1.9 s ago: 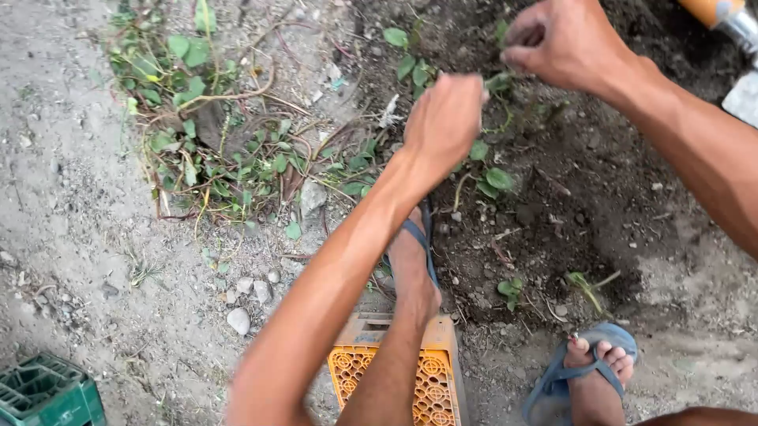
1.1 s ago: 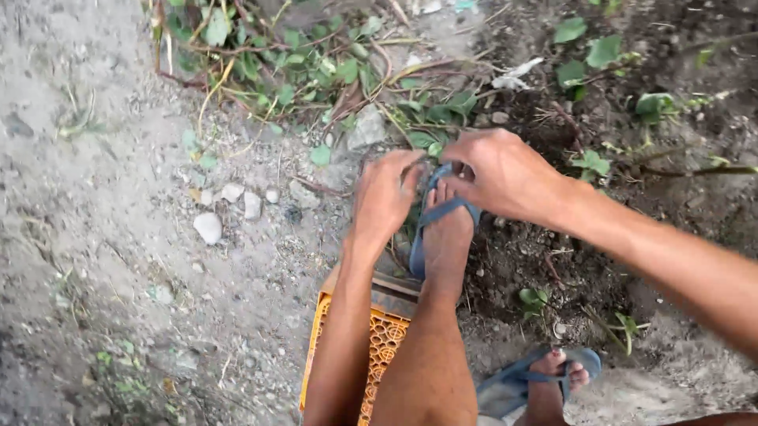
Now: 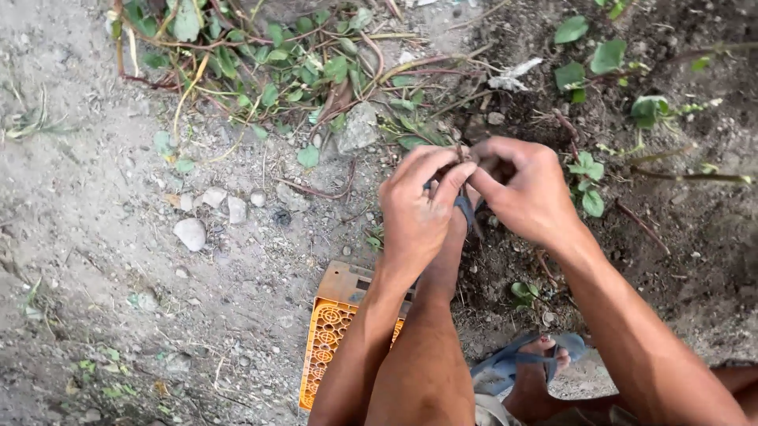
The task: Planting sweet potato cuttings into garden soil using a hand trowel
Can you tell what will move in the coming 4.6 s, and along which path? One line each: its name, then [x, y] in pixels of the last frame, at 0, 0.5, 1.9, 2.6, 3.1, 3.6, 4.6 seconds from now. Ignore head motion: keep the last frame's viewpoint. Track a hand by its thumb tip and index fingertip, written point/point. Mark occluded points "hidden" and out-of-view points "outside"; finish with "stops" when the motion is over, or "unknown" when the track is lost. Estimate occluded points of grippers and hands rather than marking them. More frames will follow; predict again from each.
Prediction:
small bunch of leafy sweet potato cuttings: [462, 160] [592, 212] [684, 221] [702, 219] [675, 231] [686, 269] [719, 262]
left hand: [468, 163]/[464, 154] [601, 190]/[600, 163] [739, 210]/outside [687, 259]/[694, 246] [642, 267]/[634, 270] [634, 280]/[656, 278] [680, 271]/[708, 267]
right hand: [473, 170]/[465, 163] [581, 221]/[581, 225] [640, 241]/[641, 242] [697, 231]/[700, 239] [679, 273]/[689, 252] [701, 305]/[716, 291] [719, 297]/[735, 280]

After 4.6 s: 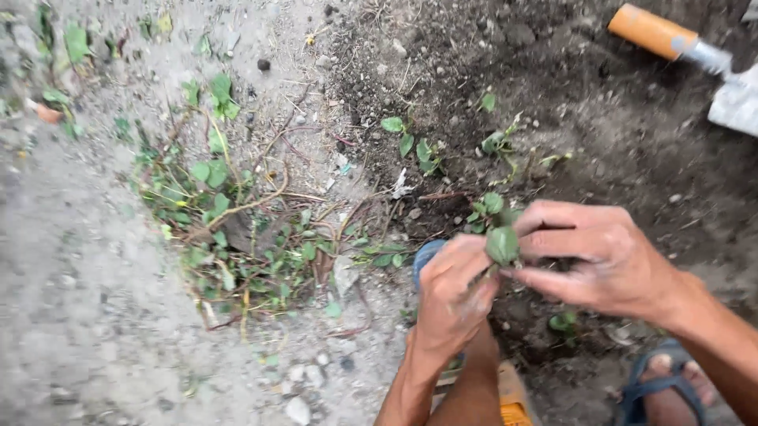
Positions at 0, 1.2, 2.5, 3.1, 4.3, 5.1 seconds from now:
hand trowel with orange handle: [725, 73] [702, 96] [434, 114] [519, 41] [484, 80] [508, 69]
small bunch of leafy sweet potato cuttings: [502, 246] [412, 91] [366, 89] [396, 66] [408, 69] [442, 53]
left hand: [501, 263]/[509, 251] [427, 111]/[428, 107] [387, 95]/[384, 86] [414, 83]/[412, 74] [421, 87]/[418, 90] [437, 65]/[427, 87]
right hand: [505, 274]/[508, 256] [648, 54]/[681, 21] [423, 145]/[440, 115] [510, 59]/[506, 41] [483, 94]/[479, 84] [508, 81]/[504, 75]

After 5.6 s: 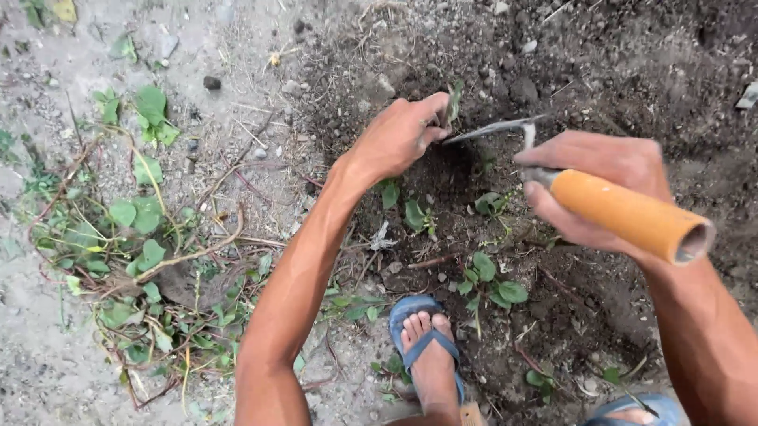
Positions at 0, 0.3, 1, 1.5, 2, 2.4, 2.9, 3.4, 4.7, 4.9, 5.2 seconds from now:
hand trowel with orange handle: [533, 169] [523, 173] [507, 162] [526, 181] [528, 186] [561, 181] [533, 182] [510, 198] [515, 209] [522, 206] [510, 204]
small bunch of leafy sweet potato cuttings: [451, 109] [451, 110] [452, 104] [453, 109] [463, 112] [435, 120] [418, 101] [447, 107] [456, 115] [453, 120] [458, 109]
left hand: [443, 134]/[446, 129] [449, 107]/[422, 151] [446, 133]/[461, 94] [446, 134]/[444, 132] [451, 108]/[436, 156] [425, 150]/[422, 121] [422, 128]/[426, 97] [445, 131]/[452, 124] [443, 143]/[442, 150] [438, 140]/[439, 155] [451, 137]/[449, 138]
right hand: [532, 180]/[526, 167] [519, 199]/[511, 174] [493, 207]/[491, 171] [514, 203]/[508, 178] [521, 214]/[513, 191] [550, 199]/[547, 179] [522, 195]/[518, 177] [501, 217]/[500, 195] [502, 226]/[497, 203] [511, 224]/[510, 214] [501, 222]/[494, 207]

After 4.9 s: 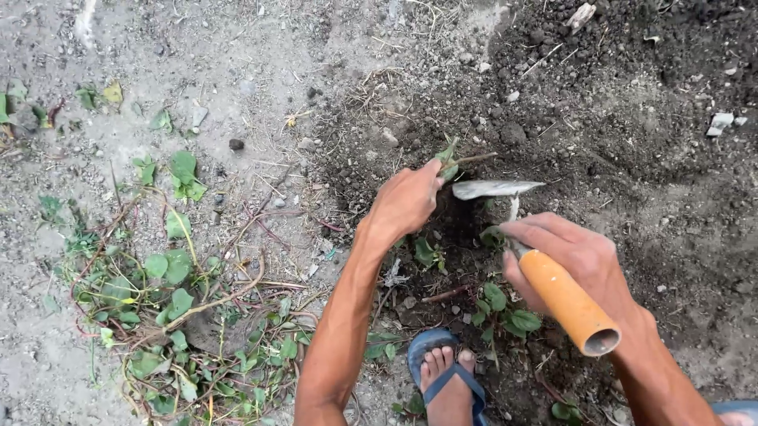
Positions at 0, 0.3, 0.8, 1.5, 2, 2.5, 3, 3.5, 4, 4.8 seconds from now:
hand trowel with orange handle: [514, 234] [504, 233] [514, 233] [522, 236] [518, 237] [529, 242] [574, 226] [615, 176] [602, 185] [602, 185]
small bunch of leafy sweet potato cuttings: [449, 162] [453, 152] [457, 162] [463, 160] [463, 154] [466, 162] [465, 156] [462, 159] [463, 162] [469, 159]
left hand: [437, 180]/[439, 194] [448, 177]/[448, 178] [447, 183]/[444, 195] [458, 176]/[455, 189] [454, 177]/[450, 186] [440, 172]/[448, 186] [456, 177]/[453, 175] [453, 179]/[454, 176] [445, 173]/[455, 182] [458, 186]/[453, 185]
right hand: [508, 252]/[506, 242] [498, 250]/[491, 237] [510, 249]/[506, 233] [516, 249]/[513, 228] [511, 250]/[509, 242] [524, 254]/[521, 234] [566, 231]/[563, 222] [659, 191]/[625, 174] [529, 212]/[508, 199] [491, 187]/[494, 181]

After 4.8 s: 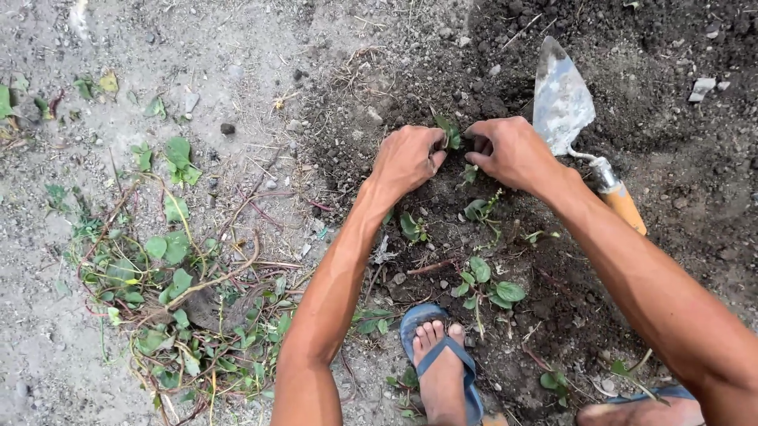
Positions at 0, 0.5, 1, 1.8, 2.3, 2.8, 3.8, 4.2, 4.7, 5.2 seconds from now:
right hand: [472, 162]/[475, 156] [465, 162]/[458, 160] [463, 159]/[458, 156] [466, 154]/[453, 147] [443, 137]/[439, 130] [454, 147]/[445, 142] [459, 162]/[458, 156] [463, 165]/[463, 164] stops

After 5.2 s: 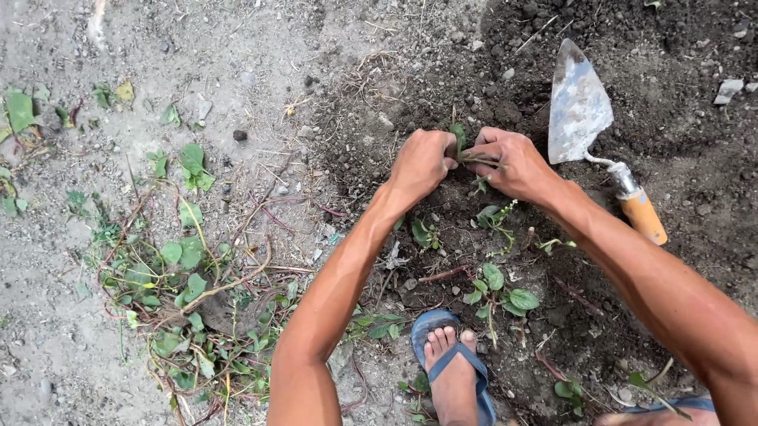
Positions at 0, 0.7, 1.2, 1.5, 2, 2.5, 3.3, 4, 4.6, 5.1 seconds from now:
left hand: [453, 173]/[454, 170] [447, 173]/[450, 173] [421, 161]/[428, 150] [429, 179]/[430, 170] [432, 178]/[436, 165] [437, 186]/[443, 174] [445, 180]/[441, 172] [441, 184]/[449, 178] [441, 177]/[445, 164] [454, 176]/[454, 170]
right hand: [472, 166]/[472, 170] [467, 165]/[473, 162] [470, 164]/[469, 156] stops

